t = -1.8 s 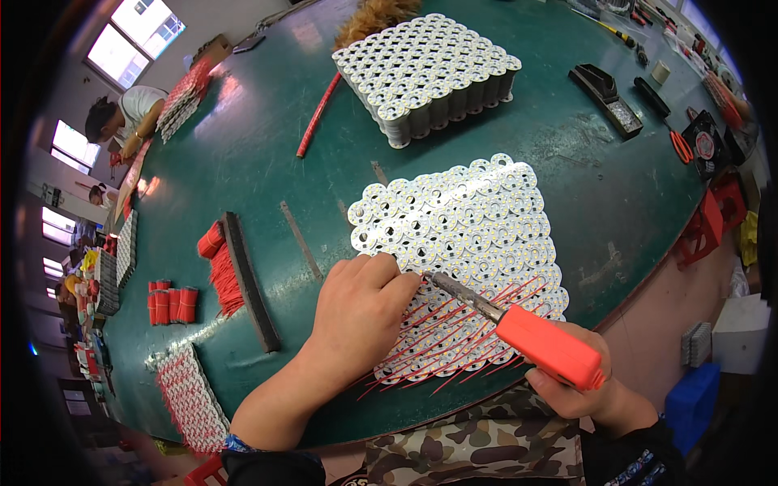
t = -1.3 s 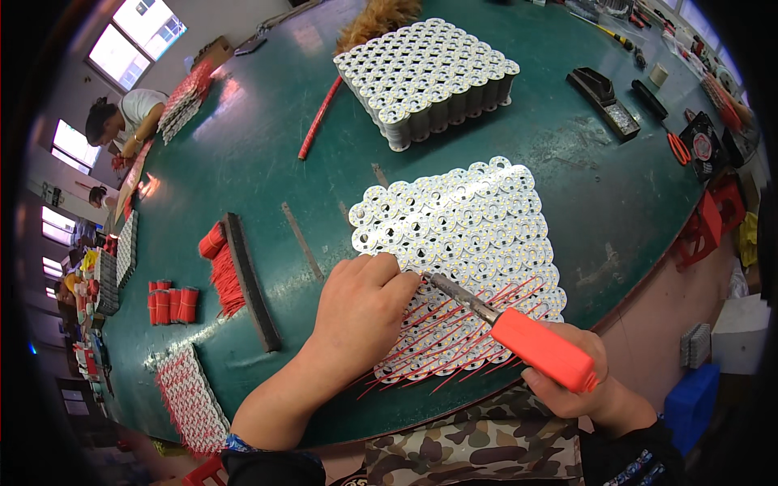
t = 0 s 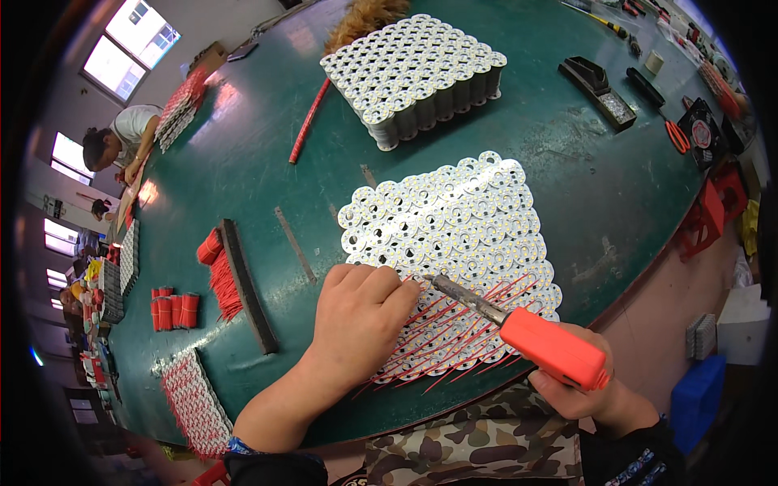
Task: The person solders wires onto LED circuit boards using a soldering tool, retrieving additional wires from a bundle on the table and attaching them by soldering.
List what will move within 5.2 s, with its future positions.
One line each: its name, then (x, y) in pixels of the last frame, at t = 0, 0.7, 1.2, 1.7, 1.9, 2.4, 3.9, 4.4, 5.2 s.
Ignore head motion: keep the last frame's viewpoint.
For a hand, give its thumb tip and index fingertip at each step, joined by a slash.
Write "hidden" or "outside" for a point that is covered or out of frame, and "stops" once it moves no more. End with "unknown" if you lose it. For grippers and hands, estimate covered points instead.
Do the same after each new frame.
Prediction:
orange soldering gun: (532, 338) (528, 343) (552, 332) (549, 330) (545, 330) (540, 333) (553, 336) (549, 341) (573, 334)
right hand: (530, 373)/(542, 330) (527, 380)/(534, 335) (543, 375)/(543, 342) (542, 369)/(549, 328) (539, 369)/(553, 320) (539, 373)/(546, 324) (546, 374)/(560, 328) (544, 378)/(554, 331) (557, 380)/(561, 343)

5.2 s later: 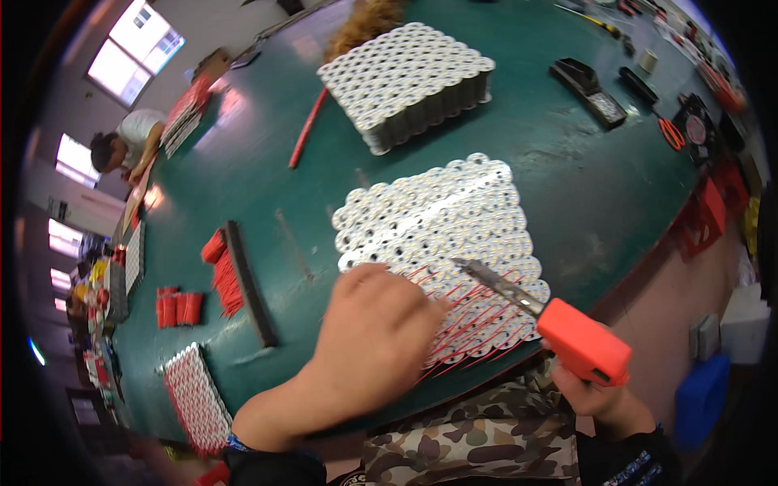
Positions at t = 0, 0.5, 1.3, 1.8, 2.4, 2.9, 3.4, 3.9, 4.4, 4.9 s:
orange soldering gun: (566, 330) (576, 328) (574, 322) (580, 326) (582, 326) (583, 325) (586, 327) (593, 325) stops
small bunch of red wires: hidden hidden hidden hidden hidden hidden (236, 287) (247, 281) (296, 266) (376, 242)
left hand: (429, 334)/(447, 316) (279, 381)/(282, 358) (237, 301)/(235, 295) (232, 298)/(232, 297) (230, 297)/(232, 288) (224, 292)/(226, 280) (226, 295)/(229, 289) (228, 296)/(234, 286) (261, 273)/(261, 270) (355, 255)/(363, 245)
right hand: (550, 377)/(554, 338) (562, 376)/(557, 347) (564, 372)/(558, 341) (566, 374)/(563, 341) (567, 375)/(564, 343) (568, 375)/(566, 343) (575, 369)/(578, 337) stops

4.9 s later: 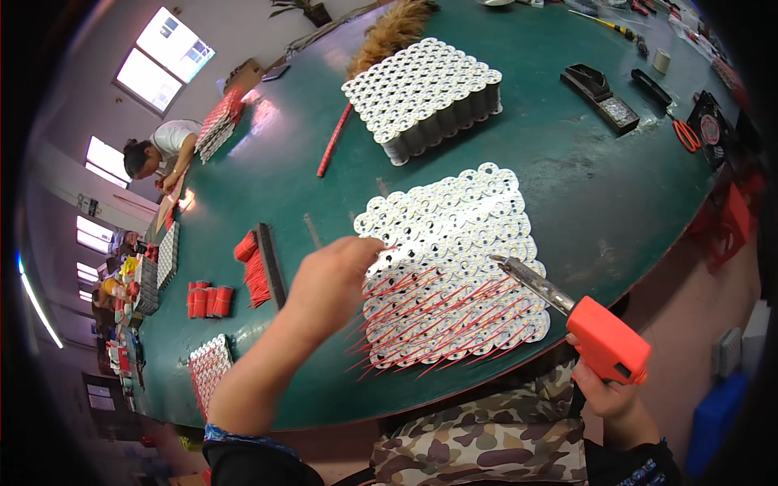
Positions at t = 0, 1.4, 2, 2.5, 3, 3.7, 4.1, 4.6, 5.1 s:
orange soldering gun: (593, 328) (557, 324) (562, 325) (575, 323) (572, 330) (563, 333) (575, 334) (590, 321) (575, 322)
small bunch of red wires: (387, 248) (455, 268) (456, 268) (433, 265) (463, 277) (463, 274) (464, 275) (475, 263) (475, 262)
left hand: (368, 260)/(375, 251) (440, 293)/(445, 275) (437, 292)/(446, 275) (415, 279)/(425, 264) (448, 298)/(455, 280) (448, 299)/(453, 281) (448, 300)/(453, 280) (452, 281)/(462, 267) (452, 283)/(466, 268)
right hand: (574, 375)/(580, 346) (549, 360)/(560, 313) (558, 363)/(558, 330) (563, 362)/(575, 319) (562, 367)/(574, 322) (562, 372)/(565, 335) (569, 369)/(567, 344) (577, 361)/(586, 325) (567, 359)/(583, 310)

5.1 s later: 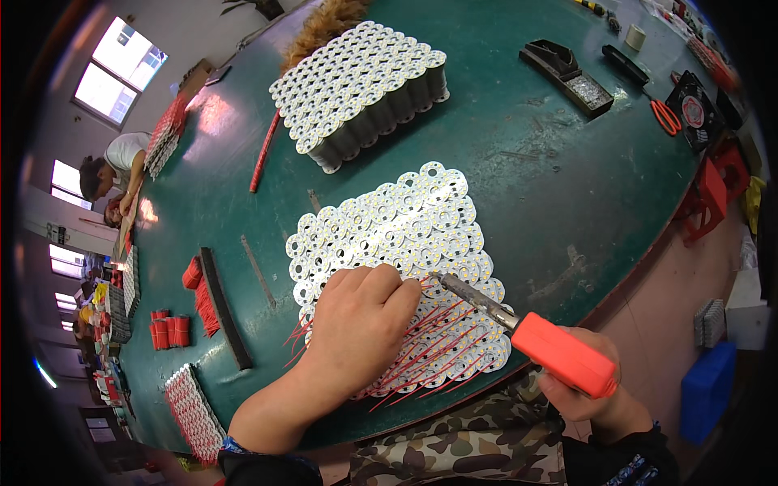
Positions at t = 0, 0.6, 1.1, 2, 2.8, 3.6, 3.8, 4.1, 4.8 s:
orange soldering gun: (543, 343) (541, 346) (547, 340) (559, 338) (569, 337) (518, 346) (515, 356) (527, 344) (591, 311)
small bunch of red wires: (423, 281) (423, 281) (423, 280) (423, 280) (423, 280) (490, 371) (492, 378) (490, 381) (422, 280)
left hand: (398, 305)/(413, 289) (398, 306)/(413, 289) (399, 305)/(414, 288) (398, 304)/(412, 288) (400, 302)/(414, 293) (481, 383)/(476, 374) (486, 387)/(478, 377) (479, 390)/(472, 384) (405, 307)/(416, 301)
right hand: (535, 379)/(551, 334) (542, 384)/(546, 349) (538, 377)/(555, 334) (544, 380)/(554, 339) (554, 381)/(568, 340) (499, 385)/(547, 304) (496, 392)/(547, 312) (510, 387)/(547, 313) (567, 367)/(571, 319)

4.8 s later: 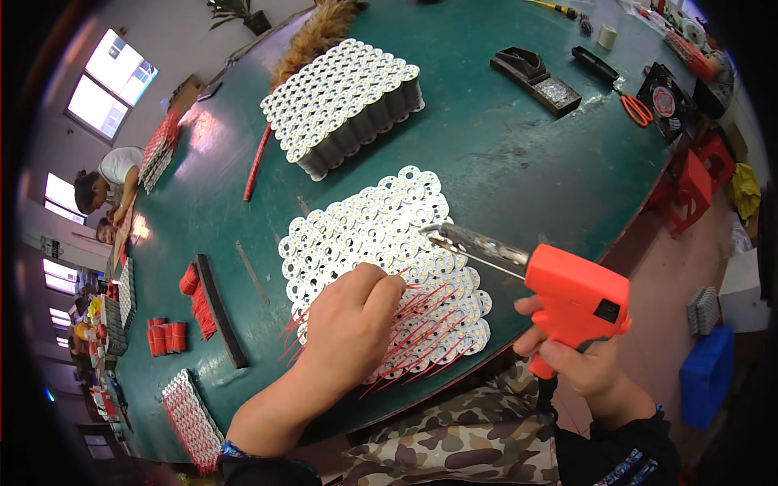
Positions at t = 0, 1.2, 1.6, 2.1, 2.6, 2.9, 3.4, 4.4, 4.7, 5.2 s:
orange soldering gun: (562, 289) (533, 328) (528, 330) (527, 331) (560, 315) (556, 310) (539, 315) (551, 317) (560, 314) (590, 300)
small bunch of red wires: (402, 271) (419, 276) (420, 275) (419, 276) (413, 275) (429, 261) (432, 259) (434, 259) hidden hidden
left hand: (388, 297)/(397, 290) (403, 293)/(409, 282) (405, 293)/(410, 282) (403, 295)/(410, 282) (401, 287)/(408, 276) (412, 280)/(423, 266) (409, 285)/(427, 265) (410, 284)/(427, 266) (412, 286)/(428, 265) (384, 302)/(391, 287)
right hand: (544, 344)/(543, 298) (527, 372)/(532, 327) (526, 371)/(536, 321) (528, 369)/(533, 320) (544, 362)/(551, 323) (547, 355)/(552, 317) (533, 356)/(544, 306) (540, 353)/(552, 305) (547, 357)/(556, 317) (578, 347)/(581, 305)

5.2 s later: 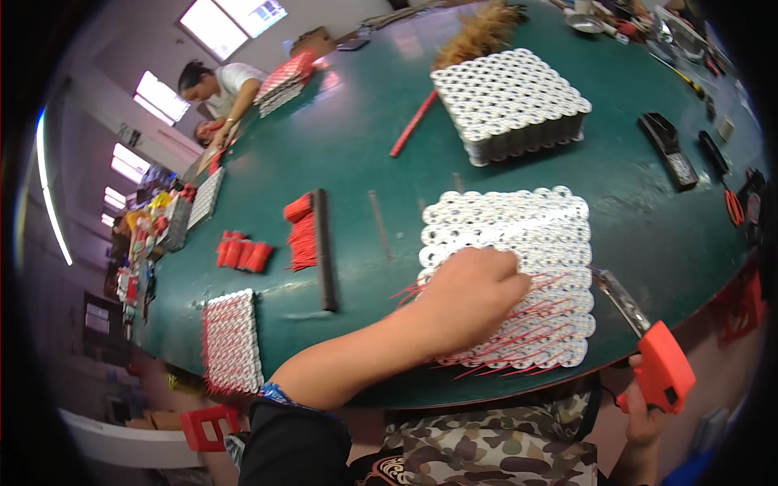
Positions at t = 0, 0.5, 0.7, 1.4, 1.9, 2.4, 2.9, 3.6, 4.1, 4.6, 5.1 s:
small bunch of red wires: hidden hidden hidden hidden (305, 260) (304, 259) (298, 259) (297, 260) (289, 257) (317, 253) (351, 248)
left hand: (507, 297)/(519, 286) (294, 266)/(293, 254) (292, 267)/(290, 261) (296, 263)/(296, 259) (298, 268)/(299, 268) (297, 268)/(299, 263) (293, 263)/(293, 258) (293, 269)/(288, 263) (279, 260)/(276, 262) (333, 254)/(330, 254) (333, 257)/(333, 255)

